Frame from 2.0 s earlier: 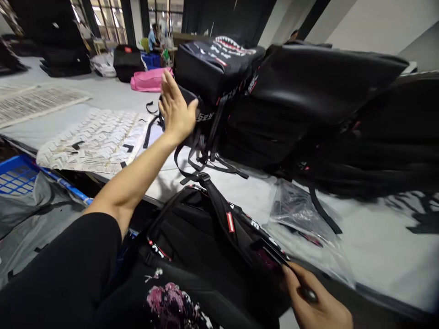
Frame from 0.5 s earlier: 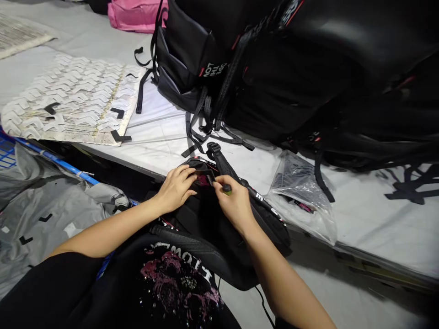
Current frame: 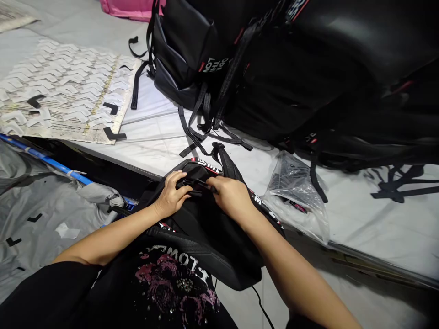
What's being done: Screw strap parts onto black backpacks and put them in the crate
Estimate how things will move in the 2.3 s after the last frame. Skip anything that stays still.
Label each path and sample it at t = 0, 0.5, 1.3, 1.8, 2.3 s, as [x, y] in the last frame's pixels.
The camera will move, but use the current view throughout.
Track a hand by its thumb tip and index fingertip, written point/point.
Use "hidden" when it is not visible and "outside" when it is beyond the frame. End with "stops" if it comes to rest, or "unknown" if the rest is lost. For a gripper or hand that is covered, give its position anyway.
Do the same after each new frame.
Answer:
black backpack with red strap label: [209, 224] [205, 220] [207, 221] [234, 223] hidden
small black and green hand tool: [207, 186] [231, 185] [257, 189] [247, 243] hidden
left hand: [188, 193]/[192, 189] [182, 193]/[172, 172] [179, 190]/[174, 175] [208, 216]/[217, 212] unknown
right hand: [214, 186]/[207, 185] [203, 185]/[200, 189] [224, 187]/[220, 190] [234, 251]/[228, 241] unknown

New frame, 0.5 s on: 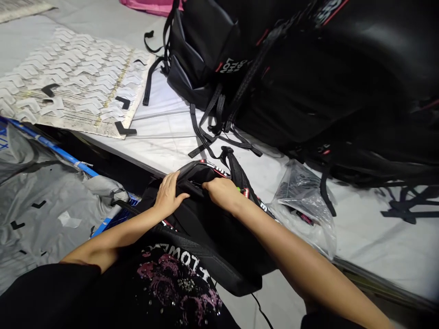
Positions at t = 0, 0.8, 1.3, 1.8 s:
black backpack with red strap label: [209, 224] [211, 225] [241, 230] hidden
small black and green hand tool: [240, 191] [267, 198] [252, 252] hidden
left hand: [188, 194]/[180, 172] [185, 191]/[181, 176] [218, 222]/[228, 219] unknown
right hand: [211, 189]/[207, 192] [233, 192]/[228, 195] [238, 258]/[232, 247] unknown

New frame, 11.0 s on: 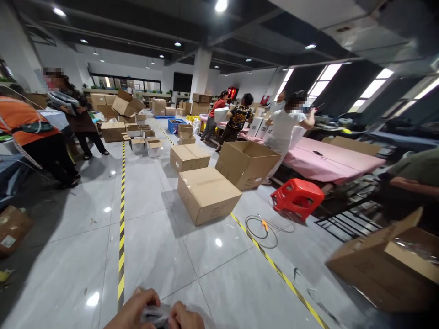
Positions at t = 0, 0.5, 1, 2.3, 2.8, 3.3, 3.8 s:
clear plastic parts bag: hidden hidden [176, 207] hidden hidden [261, 215] [319, 271]

